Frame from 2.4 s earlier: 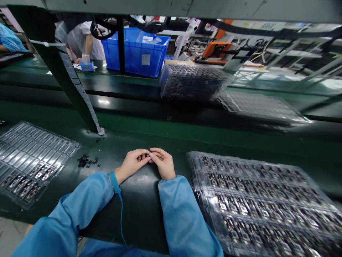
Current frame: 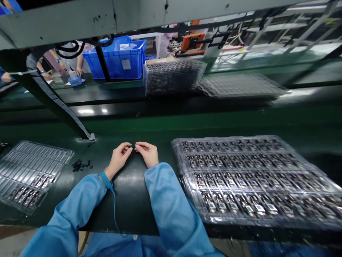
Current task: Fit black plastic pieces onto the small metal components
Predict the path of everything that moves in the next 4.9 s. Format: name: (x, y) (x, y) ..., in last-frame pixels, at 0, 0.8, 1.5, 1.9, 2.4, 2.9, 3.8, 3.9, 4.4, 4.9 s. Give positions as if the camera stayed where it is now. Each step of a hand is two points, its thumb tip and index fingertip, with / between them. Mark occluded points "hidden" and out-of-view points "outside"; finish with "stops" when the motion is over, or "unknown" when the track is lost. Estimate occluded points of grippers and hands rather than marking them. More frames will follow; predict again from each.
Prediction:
small metal component: (138, 114) (136, 115) (138, 116) (133, 142) (131, 144) (131, 143) (130, 142) (129, 142) (128, 142) (163, 125)
left hand: (132, 149)/(132, 146) (133, 120)/(131, 118) (136, 117)/(134, 116) (135, 145)/(132, 142) (136, 149)/(136, 146) (135, 148)/(136, 145) (135, 147)/(135, 145) (134, 147)/(134, 144) (133, 146)/(133, 143) (132, 146)/(133, 144)
right hand: (136, 146)/(136, 143) (140, 143)/(138, 141) (138, 144)/(139, 141) (136, 145)/(139, 142) (136, 146)/(140, 143) (138, 145)/(143, 142) (134, 147)/(139, 140) (134, 147)/(139, 141) (134, 146)/(135, 146) (167, 127)/(171, 129)

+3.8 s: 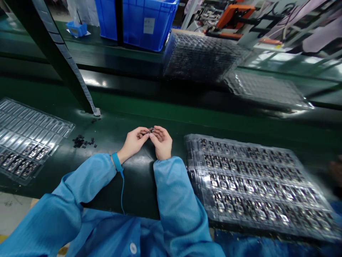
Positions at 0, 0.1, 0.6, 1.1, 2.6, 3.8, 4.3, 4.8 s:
small metal component: (151, 130) (150, 129) (149, 128) (204, 117) hidden hidden hidden hidden
left hand: (150, 135)/(149, 131) (149, 134)/(148, 130) (148, 132)/(146, 129) (146, 132)/(146, 130) (154, 146)/(154, 147) unknown
right hand: (149, 134)/(154, 127) (149, 134)/(154, 128) (149, 133)/(148, 133) (205, 120)/(204, 123) (96, 145)/(95, 144) unknown

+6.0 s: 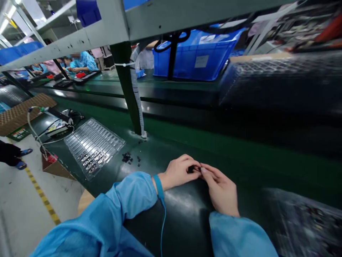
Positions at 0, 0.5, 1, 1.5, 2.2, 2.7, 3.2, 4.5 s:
right hand: (202, 169)/(201, 164) (202, 169)/(203, 163) (202, 169)/(205, 164) (202, 169)/(205, 165) (206, 171)/(207, 166) (209, 170)/(209, 167) (202, 172)/(205, 167) (204, 173)/(204, 167)

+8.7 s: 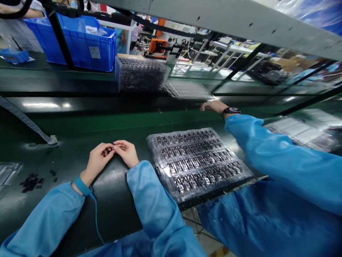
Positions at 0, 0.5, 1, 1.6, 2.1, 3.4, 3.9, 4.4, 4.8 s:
small black plastic piece: (113, 146) (113, 147) (114, 147) (113, 147) (114, 146) (113, 147) (113, 147) (122, 142) (125, 140)
left hand: (113, 150)/(114, 147) (113, 150)/(114, 147) (114, 150)/(113, 147) (113, 151)/(113, 147) (114, 151)/(114, 147) (113, 150)/(114, 147) (113, 150)/(115, 147) (115, 148)/(114, 144) (123, 122)/(122, 122)
right hand: (113, 147)/(114, 143) (113, 147)/(114, 143) (113, 147)/(113, 144) (113, 147)/(113, 144) (113, 147)/(113, 144) (114, 148)/(114, 143) (114, 148)/(114, 143) (124, 139)/(124, 138) (128, 137)/(128, 135)

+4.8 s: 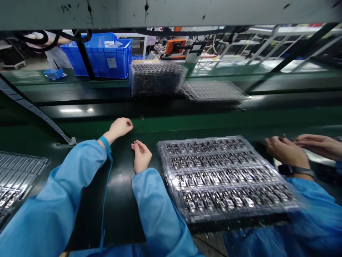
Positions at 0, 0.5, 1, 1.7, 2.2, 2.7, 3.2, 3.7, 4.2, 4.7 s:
small metal component: (142, 117) (140, 114) (125, 118) (106, 151) (107, 152) (107, 152) (105, 152) (102, 150) (101, 152) (181, 146)
small black plastic piece: (133, 146) (135, 143) (132, 145) (121, 150) hidden hidden hidden hidden hidden hidden
left hand: (132, 127)/(132, 127) (141, 119)/(139, 117) (126, 122)/(125, 117) (118, 153)/(120, 150) (118, 153)/(120, 151) (119, 154)/(120, 151) (119, 153)/(120, 151) (117, 152)/(116, 149) (113, 149)/(114, 145) (117, 154)/(119, 152)
right hand: (135, 143)/(136, 141) (137, 142)/(136, 141) (134, 142)/(136, 141) (119, 151)/(123, 147) (121, 150)/(126, 146) (121, 151)/(126, 146) (120, 152)/(125, 146) (118, 153)/(119, 152) (122, 152)/(124, 153) (188, 147)/(190, 148)

